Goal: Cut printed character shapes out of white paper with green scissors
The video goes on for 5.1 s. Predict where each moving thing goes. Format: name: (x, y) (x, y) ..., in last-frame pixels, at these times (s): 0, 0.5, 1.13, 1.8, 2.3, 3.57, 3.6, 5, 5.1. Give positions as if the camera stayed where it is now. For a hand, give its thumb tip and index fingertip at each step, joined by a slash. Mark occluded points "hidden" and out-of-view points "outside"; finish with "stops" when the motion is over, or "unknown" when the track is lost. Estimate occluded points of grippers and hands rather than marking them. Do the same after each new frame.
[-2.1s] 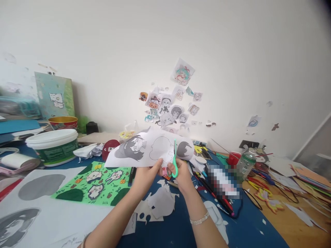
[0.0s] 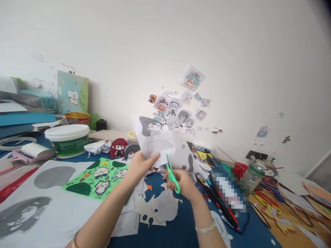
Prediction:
green scissors: (172, 175) (172, 174) (171, 176) (171, 177) (170, 177) (181, 173) stops
white paper sheet with printed characters: (162, 143) (162, 144) (161, 145) (164, 146) (164, 146) (166, 150) stops
left hand: (161, 154)/(156, 160) (161, 154)/(156, 161) (162, 157)/(156, 161) (161, 159)/(157, 163) (161, 159)/(157, 162) (171, 160)/(167, 151) (172, 160)/(167, 152) (170, 158)/(165, 150) (170, 158)/(164, 149)
right hand: (165, 183)/(164, 180) (165, 183)/(164, 180) (164, 187)/(164, 182) (163, 187)/(163, 183) (163, 188)/(163, 183) (174, 176)/(169, 167) (174, 176)/(169, 166) (177, 180)/(169, 166) (177, 180)/(170, 164)

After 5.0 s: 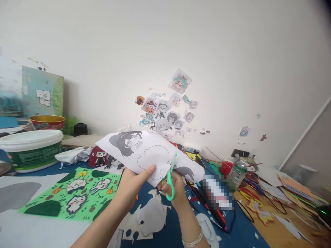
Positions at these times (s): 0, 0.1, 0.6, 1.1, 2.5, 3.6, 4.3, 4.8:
right hand: (163, 188)/(155, 172) (163, 188)/(156, 170) (163, 186)/(157, 167) (162, 184)/(157, 170) (161, 184)/(157, 169) (158, 186)/(157, 177) (157, 189)/(157, 182) (159, 185)/(157, 172)

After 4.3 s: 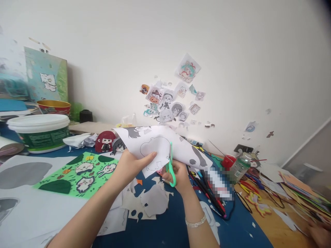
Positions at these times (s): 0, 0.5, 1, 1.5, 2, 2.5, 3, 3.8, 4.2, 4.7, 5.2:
right hand: (162, 176)/(161, 170) (163, 172)/(161, 160) (168, 173)/(162, 162) (168, 172)/(162, 158) (166, 171)/(164, 165) (163, 173)/(161, 158) (163, 172)/(160, 161) (161, 175)/(161, 168) (160, 175)/(162, 169) (161, 176)/(161, 169) (160, 177)/(160, 172)

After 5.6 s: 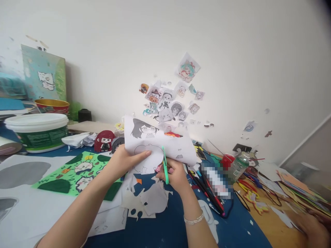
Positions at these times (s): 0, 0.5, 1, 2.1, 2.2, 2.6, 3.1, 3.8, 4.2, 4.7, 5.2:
white paper sheet with printed characters: (157, 142) (154, 147) (152, 151) (157, 145) (157, 144) (157, 144) (157, 144) stops
right hand: (155, 176)/(158, 168) (162, 170)/(161, 174) (166, 167)/(162, 173) (158, 174)/(159, 170) (158, 174)/(159, 170) (157, 176)/(159, 171) (157, 177)/(160, 173) (157, 178)/(160, 174) (158, 177)/(160, 173) (157, 179)/(159, 172) (158, 180)/(159, 174)

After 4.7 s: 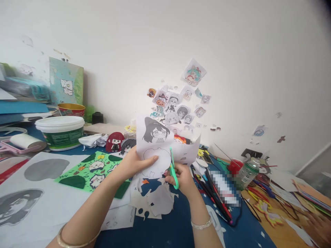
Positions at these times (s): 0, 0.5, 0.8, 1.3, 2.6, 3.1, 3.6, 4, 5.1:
green scissors: (173, 169) (172, 171) (171, 173) (172, 173) (170, 178) stops
white paper sheet with printed characters: (163, 146) (162, 146) (161, 147) (159, 148) (157, 156) (156, 157) (156, 159) (157, 160) (159, 160)
left hand: (159, 156)/(157, 144) (157, 157)/(156, 146) (156, 159)/(155, 147) (154, 159)/(153, 148) (154, 167)/(156, 156) (153, 169)/(157, 156) (154, 171)/(159, 154) (154, 172)/(159, 154) (157, 171)/(160, 156)
right hand: (163, 180)/(166, 174) (165, 181)/(166, 176) (165, 184)/(166, 179) (165, 186)/(166, 181) (166, 194)/(167, 186) (165, 194)/(165, 187) (163, 196)/(160, 182) (164, 196)/(160, 180) (164, 194)/(159, 179)

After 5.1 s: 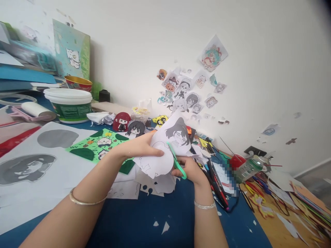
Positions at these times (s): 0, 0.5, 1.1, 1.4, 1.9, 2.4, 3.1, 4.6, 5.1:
green scissors: (177, 162) (178, 158) (178, 159) (177, 159) (176, 160) (183, 149) (183, 150) (182, 153) hidden
white paper sheet with printed characters: (167, 143) (169, 140) (170, 139) (170, 141) (168, 142) (182, 134) (184, 131) (185, 136) (185, 135)
left hand: (165, 153)/(168, 139) (169, 148)/(169, 136) (168, 148)/(170, 135) (167, 149)/(168, 138) (164, 152)/(168, 138) (170, 163)/(179, 150) (175, 137)/(172, 133) stops
right hand: (169, 175)/(165, 161) (168, 169)/(165, 161) (167, 168)/(164, 158) (167, 168)/(163, 154) (167, 172)/(163, 155) (173, 153)/(172, 145) (173, 154)/(173, 143) (173, 156)/(175, 140) unknown

